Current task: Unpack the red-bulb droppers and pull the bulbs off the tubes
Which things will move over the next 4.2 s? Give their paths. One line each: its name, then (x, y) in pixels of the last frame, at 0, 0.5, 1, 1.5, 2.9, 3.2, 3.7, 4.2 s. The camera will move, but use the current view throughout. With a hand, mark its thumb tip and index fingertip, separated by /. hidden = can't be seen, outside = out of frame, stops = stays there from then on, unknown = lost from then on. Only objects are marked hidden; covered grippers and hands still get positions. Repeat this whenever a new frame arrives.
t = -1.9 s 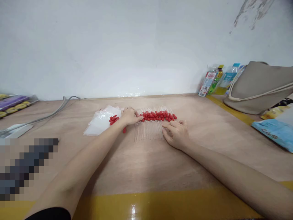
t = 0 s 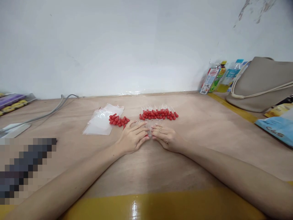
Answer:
red rubber bulb: (148, 136) (146, 138) (116, 128) (118, 130) hidden hidden hidden hidden
clear dropper tube: (152, 136) (153, 138) (158, 122) (145, 127) hidden hidden hidden hidden
red rubber bulb: (141, 117) (141, 117) (141, 117) (141, 117) (140, 115) (137, 116) (143, 132) (146, 134)
clear dropper tube: hidden hidden hidden hidden hidden (145, 110) (152, 132) (151, 134)
left hand: (148, 137)/(149, 136) (145, 138)/(145, 138) (116, 132)/(120, 124) (124, 130)/(120, 129) (139, 114)/(135, 115) (137, 117)/(135, 118) (141, 134)/(139, 135) (147, 135)/(148, 132)
right hand: (155, 138)/(149, 137) (160, 139)/(153, 137) (162, 128)/(157, 122) (147, 125)/(146, 126) (168, 124)/(169, 125) (166, 127)/(166, 115) (155, 136)/(151, 127) (154, 137)/(150, 132)

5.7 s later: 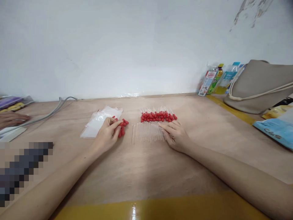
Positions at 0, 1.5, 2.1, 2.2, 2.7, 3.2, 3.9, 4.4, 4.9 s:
red rubber bulb: hidden (138, 120) (138, 117) (136, 116) (137, 131) (143, 133) (145, 138) (145, 141) (128, 125)
clear dropper tube: hidden (139, 112) (139, 111) (139, 110) (150, 126) (153, 133) (151, 138) (152, 140) (161, 128)
left hand: (121, 126)/(125, 123) (119, 128)/(117, 129) (139, 119)/(135, 122) (136, 117)/(132, 122) (133, 134)/(134, 131) (142, 138)/(143, 132) (145, 140)/(147, 138) (145, 141)/(146, 141) (127, 126)/(129, 123)
right hand: (164, 131)/(159, 126) (161, 128)/(163, 125) (164, 127)/(164, 125) (164, 127)/(164, 125) (157, 133)/(157, 118) (153, 135)/(153, 134) (153, 140)/(153, 140) (155, 142)/(154, 140) (166, 131)/(163, 129)

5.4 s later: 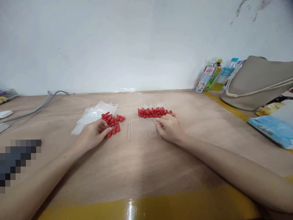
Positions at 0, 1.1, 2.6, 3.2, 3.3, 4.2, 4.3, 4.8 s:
red rubber bulb: hidden (139, 113) (144, 135) (142, 139) (142, 140) (108, 125) (108, 125) hidden
clear dropper tube: hidden hidden (149, 135) (149, 139) (149, 140) (163, 126) (162, 126) (161, 128)
left hand: (112, 129)/(107, 129) (139, 108)/(137, 113) (144, 137)/(146, 134) (143, 140)/(144, 139) (143, 141)/(144, 140) (112, 127)/(107, 124) (113, 127)/(107, 125) (122, 113)/(118, 113)
right hand: (158, 123)/(154, 122) (146, 130)/(152, 129) (149, 139)/(149, 137) (152, 141)/(152, 139) (153, 142)/(152, 140) (166, 125)/(163, 123) (164, 126)/(162, 124) (160, 126)/(165, 129)

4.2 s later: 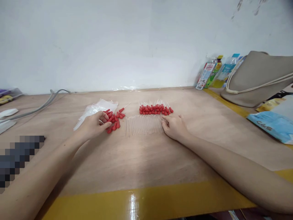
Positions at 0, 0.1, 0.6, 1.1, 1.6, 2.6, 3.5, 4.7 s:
red rubber bulb: (121, 110) (121, 110) (122, 110) (128, 102) (143, 122) (147, 126) (119, 116) hidden
clear dropper tube: (128, 105) (128, 105) (129, 104) (134, 96) (153, 122) (153, 126) (166, 116) hidden
left hand: (112, 123)/(108, 121) (113, 124)/(108, 122) (122, 111)/(118, 110) (128, 103)/(126, 102) (145, 124)/(143, 123) (148, 127)/(150, 126) (122, 115)/(120, 121) (143, 104)/(137, 108)
right hand: (165, 121)/(162, 120) (163, 122)/(161, 120) (159, 122)/(164, 125) (160, 120)/(160, 113) (155, 125)/(152, 117) (156, 128)/(152, 128) (169, 118)/(166, 115) (161, 123)/(161, 121)

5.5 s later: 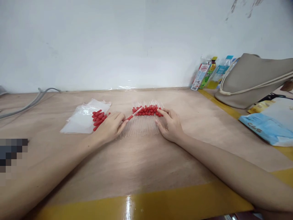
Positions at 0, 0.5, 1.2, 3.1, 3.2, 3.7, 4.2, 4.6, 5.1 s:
red rubber bulb: (130, 118) (136, 125) (141, 131) (108, 115) (109, 117) hidden hidden hidden hidden
clear dropper tube: (137, 111) (147, 125) (149, 131) (162, 119) (161, 119) (157, 125) hidden hidden hidden
red rubber bulb: hidden hidden hidden hidden hidden (134, 111) (134, 111) (129, 117) (137, 125)
clear dropper tube: hidden hidden hidden hidden hidden hidden hidden (139, 111) (147, 126)
left hand: (128, 121)/(125, 123) (132, 127)/(132, 129) (142, 131)/(143, 129) (112, 116)/(114, 118) (113, 121)/(114, 120) (128, 115)/(123, 116) (134, 108)/(130, 113) (128, 120)/(126, 121) (133, 129)/(133, 129)
right hand: (157, 121)/(156, 111) (150, 131)/(148, 122) (147, 133)/(146, 128) (166, 122)/(162, 118) (166, 122)/(162, 119) (157, 124)/(157, 122) (159, 121)/(158, 121) (158, 120)/(158, 111) (149, 128)/(147, 122)

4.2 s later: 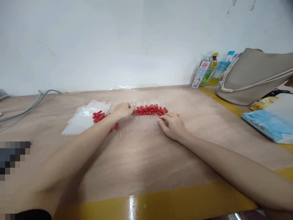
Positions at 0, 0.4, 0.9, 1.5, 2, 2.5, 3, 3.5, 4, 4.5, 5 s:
red rubber bulb: (135, 111) (130, 117) (137, 125) (141, 128) (140, 131) (132, 130) (110, 117) (110, 123) hidden hidden hidden
clear dropper tube: hidden (140, 111) (148, 125) (146, 128) (146, 130) (158, 122) (161, 117) (161, 122) hidden hidden hidden
red-bulb dropper: hidden hidden (133, 110) (133, 110) (133, 110) (133, 110) (133, 110) (133, 110) (133, 110) (130, 112) (139, 128)
left hand: (134, 108)/(131, 113) (129, 120)/(126, 121) (134, 129)/(134, 129) (142, 129)/(143, 127) (141, 132)/(143, 131) (132, 131)/(136, 128) (112, 116)/(111, 112) (116, 123)/(110, 126) (138, 114)/(131, 115) (125, 118)/(123, 117) (129, 133)/(130, 129)
right hand: (159, 120)/(159, 120) (159, 120)/(158, 110) (150, 128)/(148, 122) (148, 130)/(145, 128) (150, 132)/(145, 131) (161, 124)/(156, 122) (167, 121)/(164, 118) (164, 122)/(161, 121) (160, 123)/(160, 122) (160, 120)/(159, 111) (149, 133)/(146, 123)

